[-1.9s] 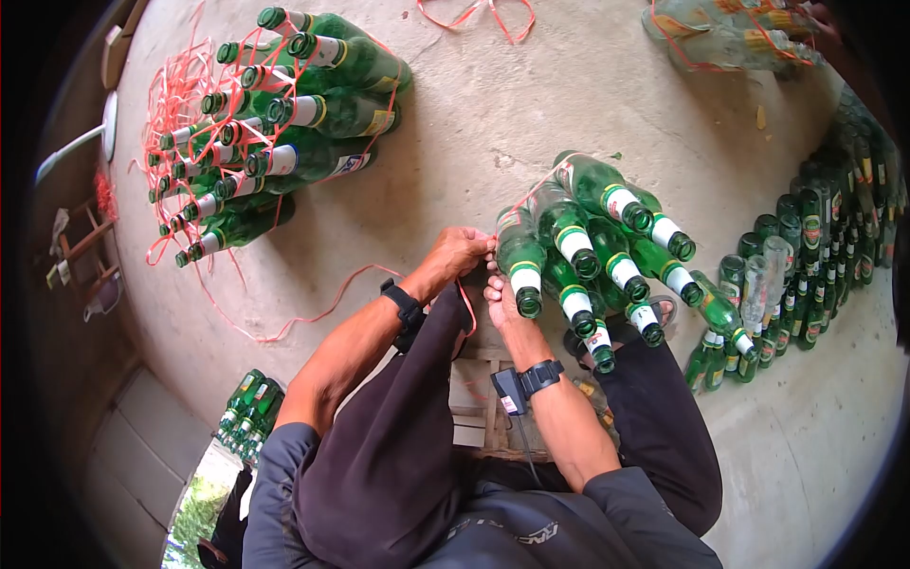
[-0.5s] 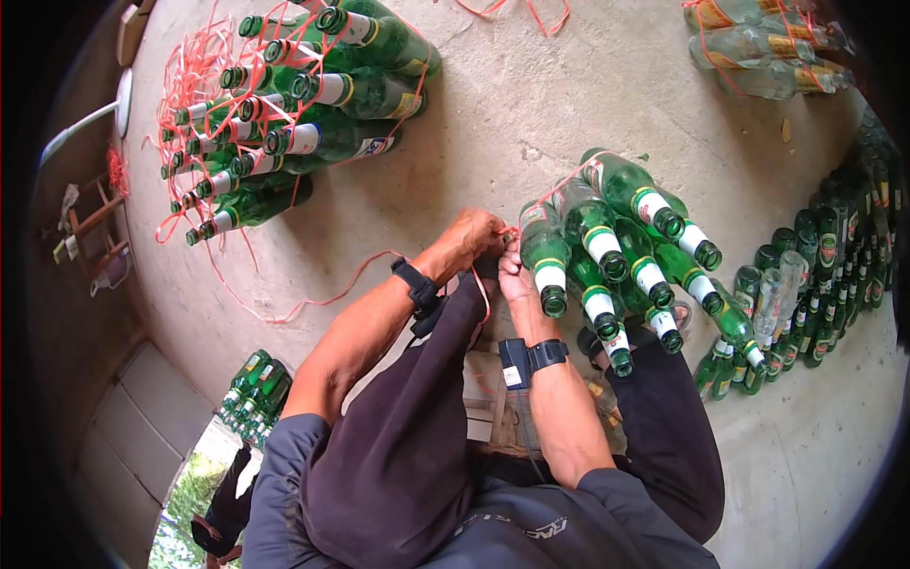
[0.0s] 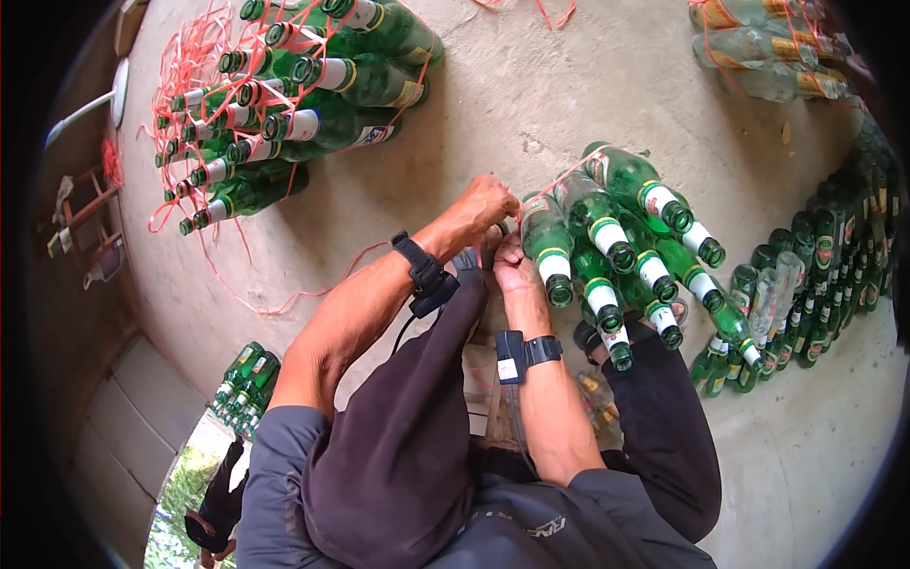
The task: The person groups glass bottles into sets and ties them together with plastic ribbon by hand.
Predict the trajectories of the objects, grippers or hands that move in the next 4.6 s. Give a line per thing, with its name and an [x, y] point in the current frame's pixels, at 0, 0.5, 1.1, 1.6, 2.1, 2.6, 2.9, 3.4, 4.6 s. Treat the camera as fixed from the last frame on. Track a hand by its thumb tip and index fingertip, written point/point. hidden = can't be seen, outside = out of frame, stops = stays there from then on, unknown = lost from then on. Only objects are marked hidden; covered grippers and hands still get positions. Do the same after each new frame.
red plastic ribbon: [518, 225] [514, 219] [514, 218] [516, 214] [510, 216] [509, 219] [510, 231] [503, 255] [490, 287]
left hand: [504, 224]/[505, 217] [509, 210]/[491, 217] [497, 198]/[486, 208] [515, 188]/[502, 198] [501, 202]/[489, 216] [506, 219]/[500, 238] [505, 247]/[500, 262] [501, 251]/[508, 247] [484, 300]/[512, 266]
right hand: [535, 234]/[529, 234] [534, 235]/[528, 234] [531, 230]/[527, 233] [531, 225]/[526, 229] [519, 230]/[513, 231] [516, 221]/[508, 218] [513, 230]/[507, 230] [502, 255]/[496, 260] [491, 299]/[487, 305]

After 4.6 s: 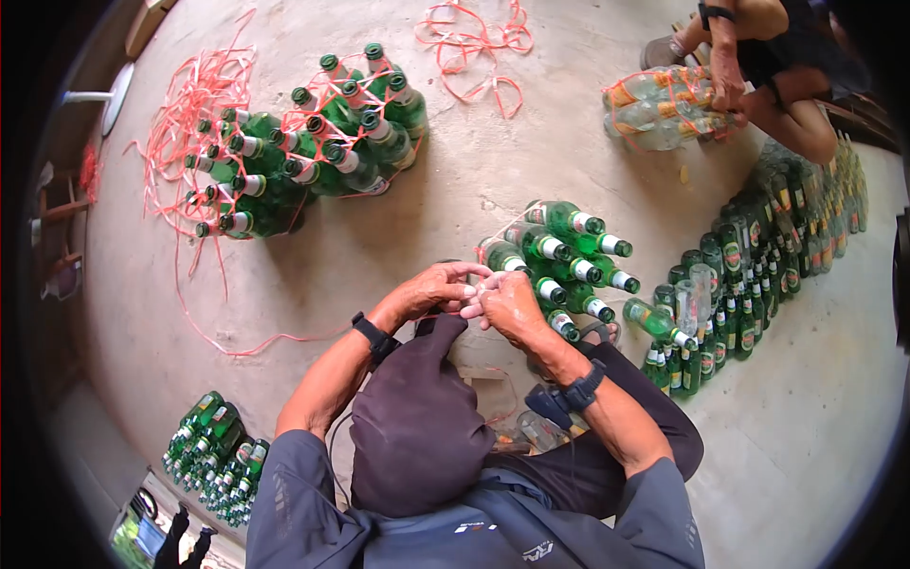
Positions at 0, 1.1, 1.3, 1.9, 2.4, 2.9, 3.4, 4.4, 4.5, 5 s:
red plastic ribbon: [475, 284] [501, 255] [507, 260] [511, 264] [518, 268] [519, 272] [519, 274] [522, 285] stops
left hand: [473, 291]/[486, 276] [505, 268]/[501, 257] [507, 265]/[504, 259] [502, 270]/[505, 265] [510, 278]/[509, 268] [516, 285]/[513, 273] [514, 288]/[509, 276] [516, 316]/[506, 315] stops
right hand: [478, 289]/[474, 296] [509, 248]/[517, 259] [519, 254]/[522, 254] [533, 273]/[530, 261] [535, 271]/[541, 259] [543, 285]/[543, 275] [537, 309]/[537, 297] [532, 290]/[529, 262] [533, 291]/[529, 266] [534, 289]/[535, 276]

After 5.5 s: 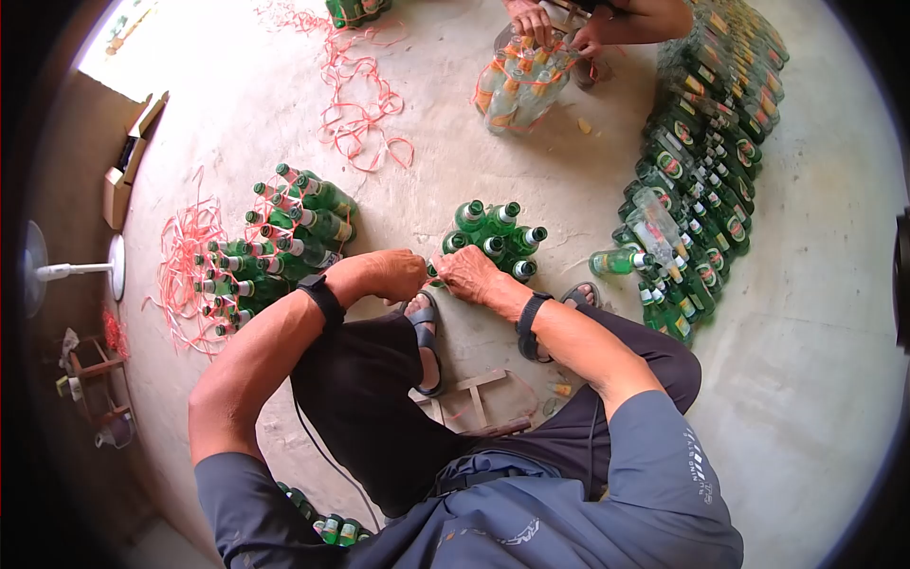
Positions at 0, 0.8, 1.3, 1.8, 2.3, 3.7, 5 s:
red plastic ribbon: [429, 273] [434, 315] [434, 332] [390, 336] [426, 297] [442, 298] [438, 279]
left hand: [403, 296]/[397, 294] [434, 377]/[443, 356] [431, 379]/[440, 358] [378, 262]/[376, 245] [437, 281]/[425, 274] [429, 340]/[430, 312] [442, 245]/[438, 246]
right hand: [442, 274]/[446, 266] [444, 274]/[448, 269] [428, 291]/[435, 295] [426, 299]/[428, 299] [424, 304]/[426, 304] [445, 304]/[445, 303] [442, 297]/[431, 310]

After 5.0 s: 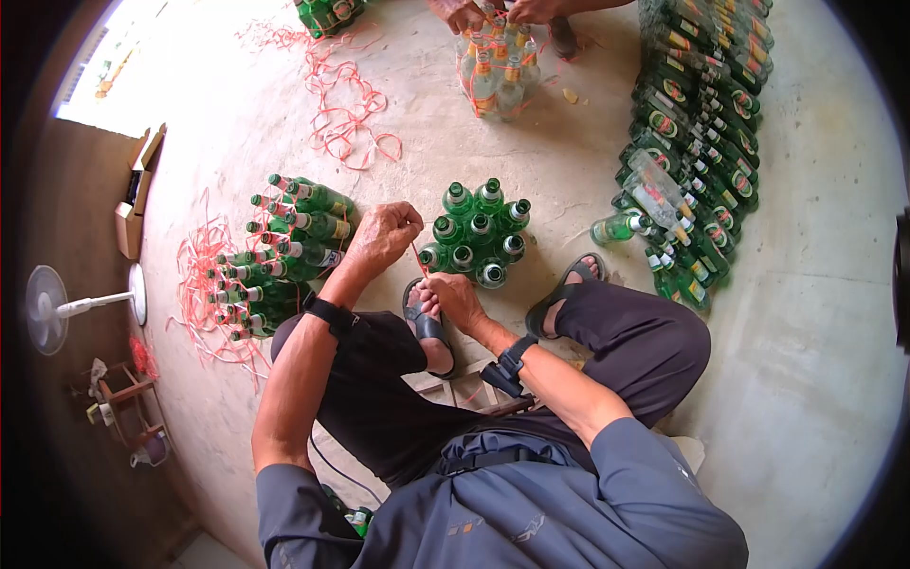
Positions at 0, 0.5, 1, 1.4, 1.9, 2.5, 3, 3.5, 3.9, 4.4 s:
red plastic ribbon: [421, 262] [440, 269] [463, 268] [489, 258] [529, 234] [525, 219] [522, 232] [475, 280] [467, 278] [468, 277]
left hand: [417, 227]/[415, 229] [435, 263]/[432, 260] [432, 251]/[430, 251] [459, 229]/[457, 227] [524, 176]/[523, 172] [475, 174]/[473, 175] [434, 204]/[434, 211] [415, 243]/[417, 253] [417, 265]/[422, 264] [420, 269]/[425, 270]
right hand: [429, 279]/[422, 293] [452, 284]/[454, 293] [487, 287]/[478, 297] [508, 282]/[506, 286] [517, 273]/[508, 279] [518, 259]/[507, 274] [517, 256]/[511, 267] [510, 258]/[506, 271] [509, 257]/[504, 270] [524, 261]/[523, 272]

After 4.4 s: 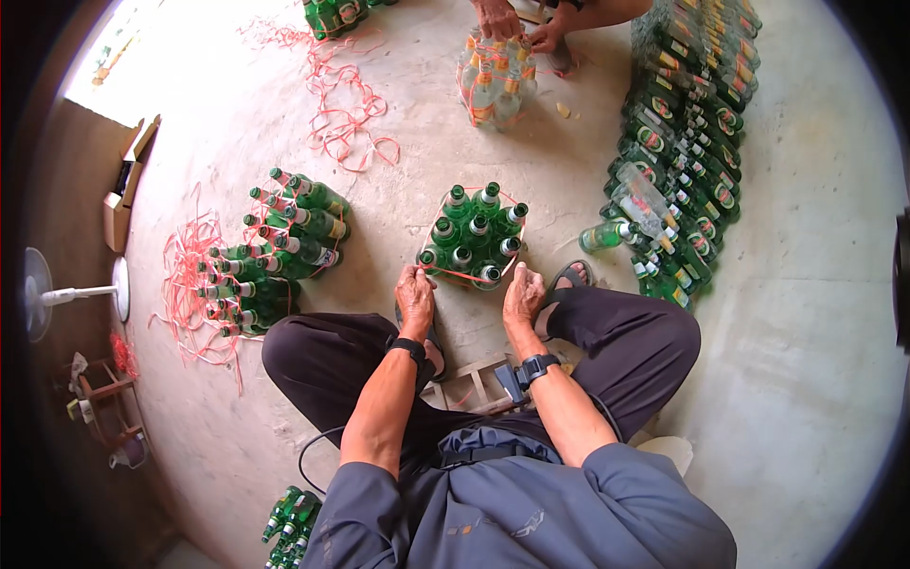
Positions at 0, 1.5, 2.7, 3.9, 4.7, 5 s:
red plastic ribbon: [466, 277] [429, 264] [425, 261] [425, 248] [430, 247] [433, 243]
left hand: [419, 268]/[423, 270] [416, 260]/[424, 264] [423, 247]/[423, 254] [429, 236]/[428, 243] stops
right hand: [521, 262]/[519, 273] [411, 248]/[421, 252] [422, 263]/[430, 251] [427, 269]/[426, 258] [440, 252]/[443, 248] [450, 247]/[448, 238]

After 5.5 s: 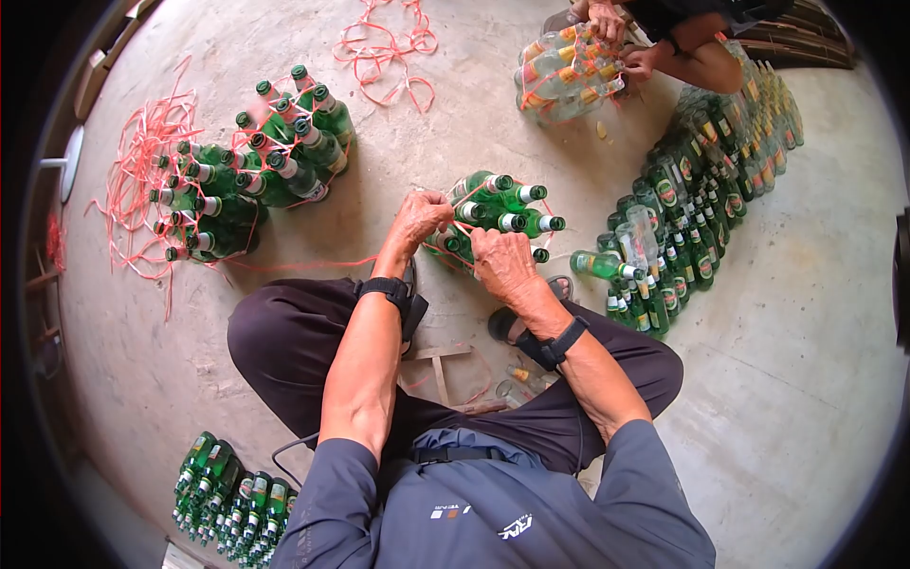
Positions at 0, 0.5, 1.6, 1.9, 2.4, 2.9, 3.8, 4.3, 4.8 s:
red plastic ribbon: [461, 228] [444, 236] [430, 240] [421, 238] [419, 232] [420, 228] [446, 266] [447, 268] [455, 263]
left hand: [451, 212]/[447, 222] [443, 218]/[441, 224] [427, 231]/[425, 234] [411, 238]/[409, 243] [403, 226]/[397, 230] [398, 219]/[389, 220] [449, 274]/[443, 281] [450, 278]/[447, 281] [459, 279]/[459, 282]
right hand: [482, 249]/[485, 246] [453, 278]/[447, 248] [442, 248]/[453, 244] [442, 242]/[455, 242] [442, 244]/[455, 243] [439, 244]/[453, 245] [442, 241]/[456, 244] [447, 260]/[462, 258] [460, 264]/[463, 264]

